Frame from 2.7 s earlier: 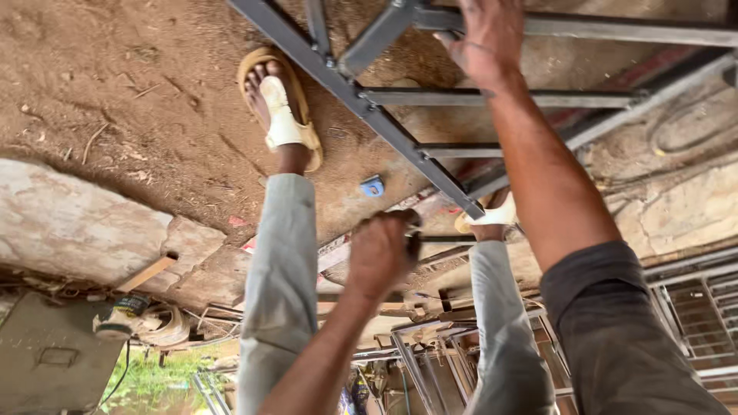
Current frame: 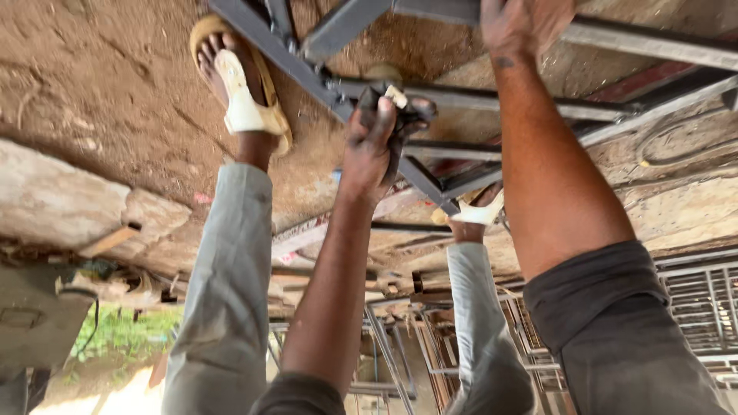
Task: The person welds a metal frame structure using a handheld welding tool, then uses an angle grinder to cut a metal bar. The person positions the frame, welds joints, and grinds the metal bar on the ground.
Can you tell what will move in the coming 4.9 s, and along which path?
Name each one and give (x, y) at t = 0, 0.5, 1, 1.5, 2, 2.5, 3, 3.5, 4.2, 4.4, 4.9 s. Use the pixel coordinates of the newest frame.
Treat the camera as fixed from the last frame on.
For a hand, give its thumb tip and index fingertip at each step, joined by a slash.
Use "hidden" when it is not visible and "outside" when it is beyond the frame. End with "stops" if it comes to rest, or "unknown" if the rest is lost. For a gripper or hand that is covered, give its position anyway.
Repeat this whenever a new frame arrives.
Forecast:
small white chalk piece: (395, 96) (399, 95) hidden hidden hidden hidden (398, 21) (391, 39) (395, 25) (397, 20) (396, 72)
left hand: (387, 102)/(398, 94) (391, 96)/(394, 84) (395, 29)/(395, 20) (409, 16)/(407, 9) (409, 17)/(404, 11) (414, 16)/(409, 11) (409, 25)/(406, 19) (390, 47)/(393, 35) (415, 19)/(411, 11) (409, 24)/(405, 14) (386, 76)/(395, 69)

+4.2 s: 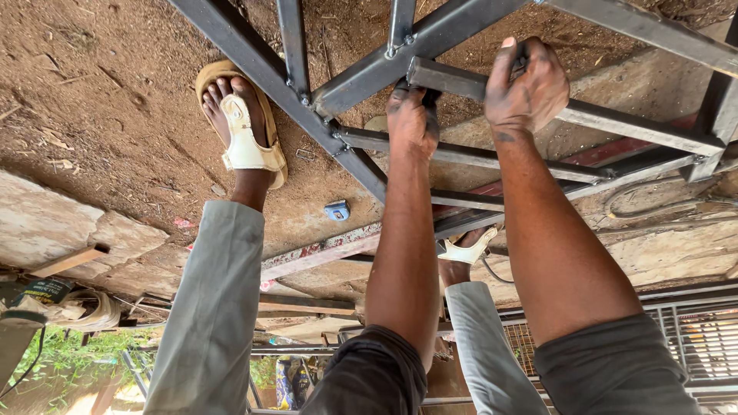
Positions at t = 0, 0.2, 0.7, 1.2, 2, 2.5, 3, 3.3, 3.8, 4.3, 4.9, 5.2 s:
dark square steel tube: (566, 110) (567, 110) (570, 114) (572, 111) (561, 76) (479, 73) (556, 98) (569, 105) (581, 116) (569, 113) (579, 113) (566, 112)
small white chalk piece: (405, 85) (406, 81) (403, 130) (369, 168) (673, 143) hidden hidden hidden hidden hidden hidden hidden
left hand: (424, 82)/(420, 74) (417, 85)/(415, 76) (396, 134)/(404, 127) (372, 175)/(377, 165) (683, 153)/(690, 144) (707, 130)/(701, 119) (659, 94)/(650, 90) (646, 94)/(635, 91) (643, 99)/(629, 95) (650, 106)/(634, 99) (660, 111)/(641, 101) (663, 110)/(642, 98)
right hand: (509, 35)/(516, 57) (510, 34)/(517, 57) (510, 43)/(520, 57) (522, 52)/(545, 43) (596, 102)/(583, 96) (585, 92)/(572, 84) (610, 100)/(585, 101) (615, 94)/(590, 98) (636, 105)/(599, 116) (616, 105)/(599, 115) (640, 109)/(599, 125) (628, 106)/(592, 131)

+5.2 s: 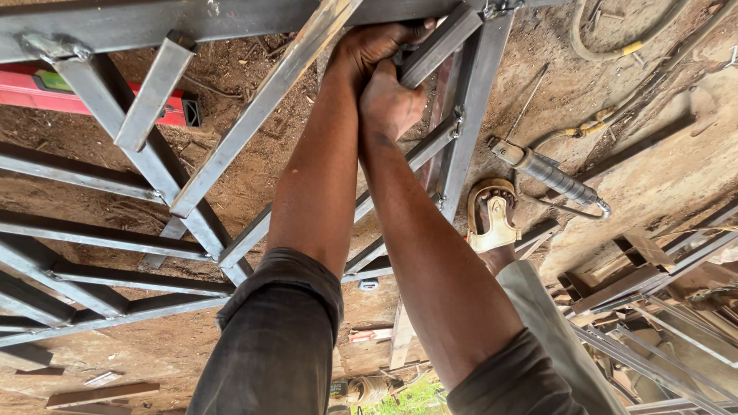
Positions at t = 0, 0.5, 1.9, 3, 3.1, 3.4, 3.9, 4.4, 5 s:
dark square steel tube: (352, 134) (352, 135) (349, 130) (395, 285) (422, 355) outside hidden outside outside
small white chalk piece: hidden hidden (339, 107) (348, 224) (348, 224) hidden hidden hidden hidden
left hand: (417, 25)/(408, 23) (417, 23)/(404, 21) (324, 119)/(316, 100) (341, 211)/(340, 206) (343, 262)/(341, 257) outside outside outside outside
right hand: (389, 63)/(419, 86) (386, 66)/(405, 85) (405, 43)/(404, 66) (434, 256)/(409, 283) (453, 341)/(417, 361) outside unknown

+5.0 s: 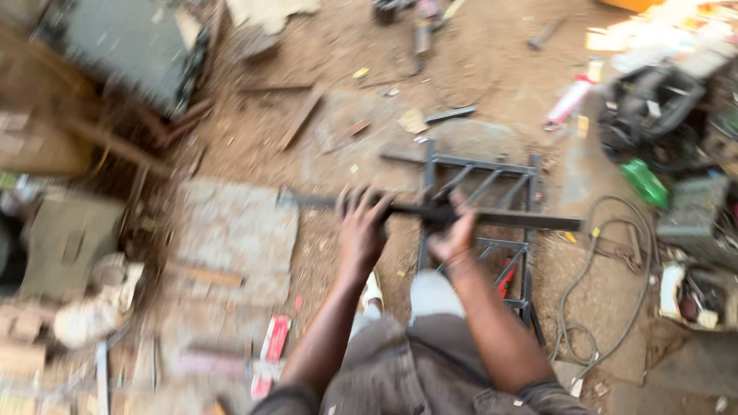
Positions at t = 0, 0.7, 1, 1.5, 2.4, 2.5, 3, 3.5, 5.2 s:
dark square steel tube: (429, 212) (328, 79) (258, 27) outside outside outside (341, 4) (386, 6) outside
weathered wooden block: (261, 48) (261, 48) (261, 48) (261, 48) (261, 48) (261, 48) (261, 48) (254, 68) (360, 0)
left hand: (383, 219)/(393, 199) (281, 75)/(289, 57) (238, 36)/(231, 13) outside outside outside (295, 39)/(281, 27) (260, 58)/(237, 67) (358, 1)/outside
right hand: (457, 191)/(444, 195) (360, 75)/(348, 73) (276, 5)/(266, 8) (400, 26)/(401, 36) outside outside outside (393, 10)/outside (399, 0)/outside

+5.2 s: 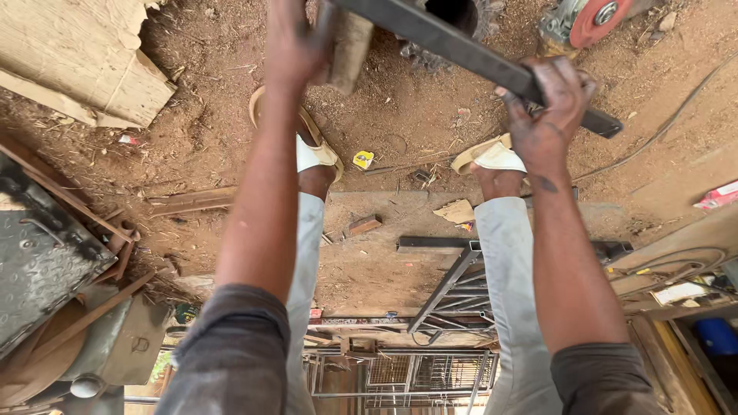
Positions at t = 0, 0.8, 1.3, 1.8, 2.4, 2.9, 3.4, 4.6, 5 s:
dark square steel tube: (444, 40) (438, 41) (436, 37) (429, 34) (403, 32) (379, 25) (386, 33) (402, 31) (402, 31)
weathered wooden block: (348, 48) (296, 48) (331, 47) (318, 2) stops
yellow angle grinder with red disc: (573, 28) (573, 28) (573, 28) (573, 28) (573, 28) (540, 62) (551, 178) outside outside
left hand: outside (325, 66)/(261, 28) (300, 39)/(283, 18) (313, 55)/(276, 44) (440, 55)/(460, 10) (428, 40)/(456, 15) (436, 56)/(465, 16) outside (721, 357)/(730, 275)
right hand: (495, 84)/(520, 66) (469, 67)/(478, 39) (475, 59)/(474, 19) (471, 64)/(474, 25) (494, 110)/(533, 95) (516, 64)/(559, 46) (510, 188)/(525, 171) outside outside

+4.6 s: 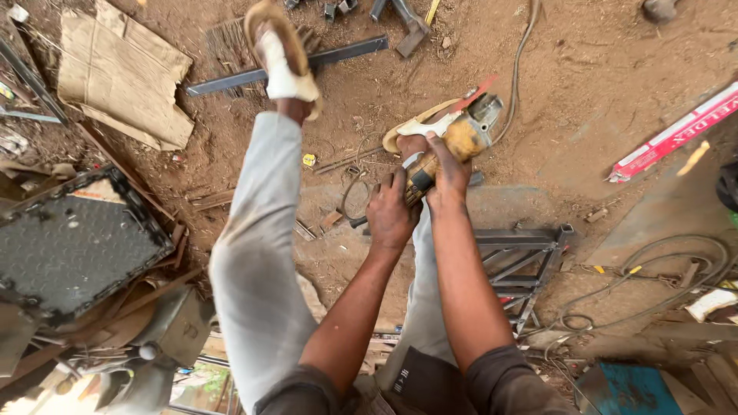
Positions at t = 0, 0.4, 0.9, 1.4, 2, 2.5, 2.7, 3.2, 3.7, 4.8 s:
yellow angle grinder with red disc: (452, 145) (441, 127) (388, 125) (383, 101) (383, 92) stops
left hand: (419, 203)/(404, 170) (406, 201)/(405, 154) (367, 197)/(355, 148) (373, 147)/(354, 114) (373, 140)/(354, 106) (374, 140)/(355, 113) (374, 139)/(355, 111) (367, 141)/(351, 112) stops
right hand: (433, 135)/(445, 130) (442, 122)/(423, 122) (375, 127)/(380, 124) (359, 116)/(364, 113) (357, 107)/(361, 104) stops

